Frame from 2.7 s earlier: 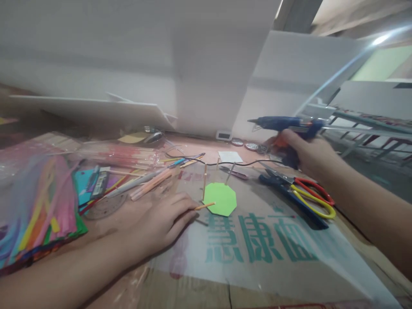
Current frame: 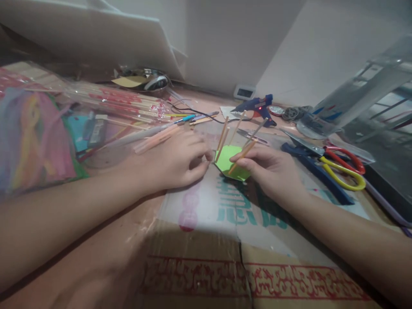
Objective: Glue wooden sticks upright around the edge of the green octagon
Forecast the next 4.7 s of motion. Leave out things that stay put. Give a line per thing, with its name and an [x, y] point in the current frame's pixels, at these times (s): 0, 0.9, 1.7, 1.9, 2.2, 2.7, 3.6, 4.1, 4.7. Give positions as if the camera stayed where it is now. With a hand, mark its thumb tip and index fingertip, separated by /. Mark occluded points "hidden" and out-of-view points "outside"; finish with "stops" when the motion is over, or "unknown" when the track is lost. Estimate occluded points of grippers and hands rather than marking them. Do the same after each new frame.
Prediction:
left hand: [208, 162]/[209, 163] [210, 172]/[221, 169] [211, 172]/[222, 169] [211, 172]/[222, 169] [210, 172]/[223, 170] [209, 173]/[222, 170] [208, 173]/[220, 172] stops
right hand: [234, 159]/[231, 164] [231, 160]/[228, 166] [230, 165]/[227, 173] [231, 165]/[227, 173] [229, 166]/[226, 173] [228, 166]/[226, 172] [231, 161]/[230, 172] [230, 166]/[228, 167] [236, 164]/[231, 165]

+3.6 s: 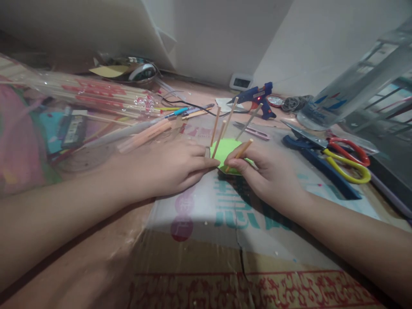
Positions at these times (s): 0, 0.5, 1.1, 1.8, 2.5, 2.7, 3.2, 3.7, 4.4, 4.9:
right hand: [229, 158]/[229, 170] [228, 164]/[225, 165] [234, 162]/[230, 163] [231, 161]/[231, 175] [247, 155]/[245, 144] [255, 152]/[255, 154] [245, 174]/[236, 167] [231, 163]/[220, 166] [240, 166]/[238, 173] [278, 207]/[278, 219]

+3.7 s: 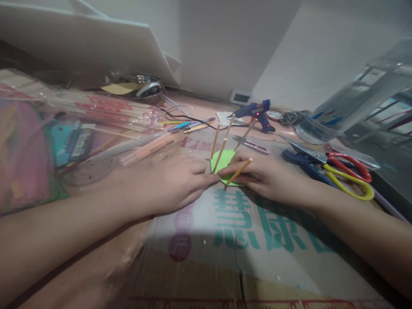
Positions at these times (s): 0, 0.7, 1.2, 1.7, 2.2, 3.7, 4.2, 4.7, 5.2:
short wooden stick: [238, 173] [238, 173] [238, 173] [238, 173] [237, 171] [235, 173] [236, 174] [238, 173] [230, 169]
left hand: [204, 186]/[219, 182] [206, 186]/[219, 183] [206, 185]/[219, 182] [206, 187]/[220, 182] [205, 186]/[220, 182] [204, 188]/[219, 184] [203, 187]/[219, 183] [204, 186]/[218, 183] [209, 175]/[206, 171]
right hand: [231, 178]/[219, 180] [239, 180]/[237, 187] [277, 226]/[278, 239] [262, 192]/[256, 171] [236, 172]/[232, 175] [248, 165]/[243, 170] [240, 171]/[236, 165] [235, 175]/[237, 178] [263, 153]/[261, 156]

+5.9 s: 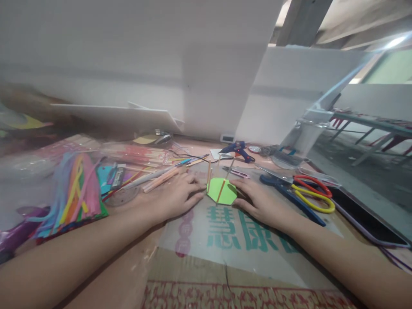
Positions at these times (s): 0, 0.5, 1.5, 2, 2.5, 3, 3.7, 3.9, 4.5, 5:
left hand: [204, 194]/[208, 191] [200, 187]/[199, 187] [205, 194]/[205, 193] [202, 195]/[200, 194] [201, 202]/[201, 205] [179, 149]/[183, 160] [203, 189]/[209, 189] [206, 193]/[212, 192] [213, 195]/[213, 196] [215, 196]/[214, 196]

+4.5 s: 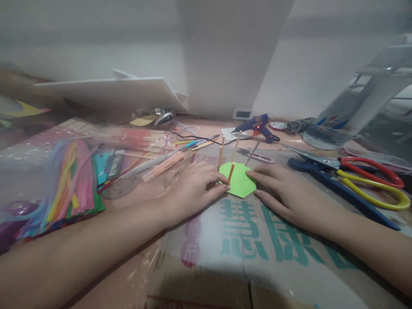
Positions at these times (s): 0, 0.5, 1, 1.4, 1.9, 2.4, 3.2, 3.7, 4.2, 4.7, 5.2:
short wooden stick: [230, 176] [232, 175] [232, 175] [233, 174] [229, 174] [239, 187] [239, 187] [239, 187] [239, 187] [239, 187] [239, 182]
left hand: [228, 187]/[227, 187] [229, 188]/[228, 187] [229, 188]/[227, 188] [228, 189]/[229, 182] [227, 186]/[226, 187] [208, 175]/[211, 172] [216, 180]/[219, 181] stops
right hand: [255, 191]/[243, 177] [256, 191]/[245, 173] [254, 201]/[239, 192] [254, 200]/[239, 192] [253, 201]/[239, 192] [258, 201]/[243, 192] [264, 206]/[244, 197] [264, 202]/[247, 196] [263, 203]/[246, 197] [298, 190]/[294, 195] [251, 173]/[248, 177]

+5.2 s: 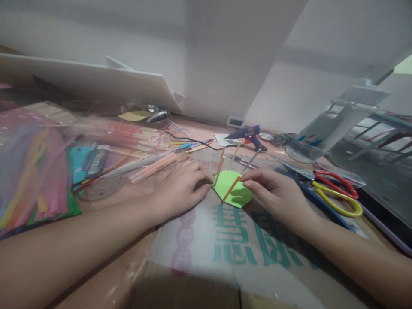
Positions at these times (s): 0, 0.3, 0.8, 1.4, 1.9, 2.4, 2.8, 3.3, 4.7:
left hand: [207, 185]/[212, 185] [208, 185]/[212, 184] [209, 185]/[212, 185] [209, 184]/[212, 184] [218, 184]/[216, 182] [218, 184]/[216, 185] [217, 184]/[215, 185] [218, 184]/[215, 186] [214, 182]/[211, 181]
right hand: [245, 180]/[241, 183] [235, 188]/[230, 186] [227, 193]/[226, 195] [228, 195]/[227, 195] [235, 189]/[232, 196] [237, 188]/[233, 193] [234, 190]/[228, 189] [227, 194]/[225, 196] [250, 192]/[242, 193]

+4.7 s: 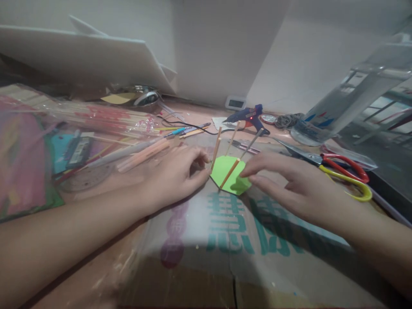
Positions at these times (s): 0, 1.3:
right hand: [248, 179]/[240, 180] [243, 192]/[238, 201]

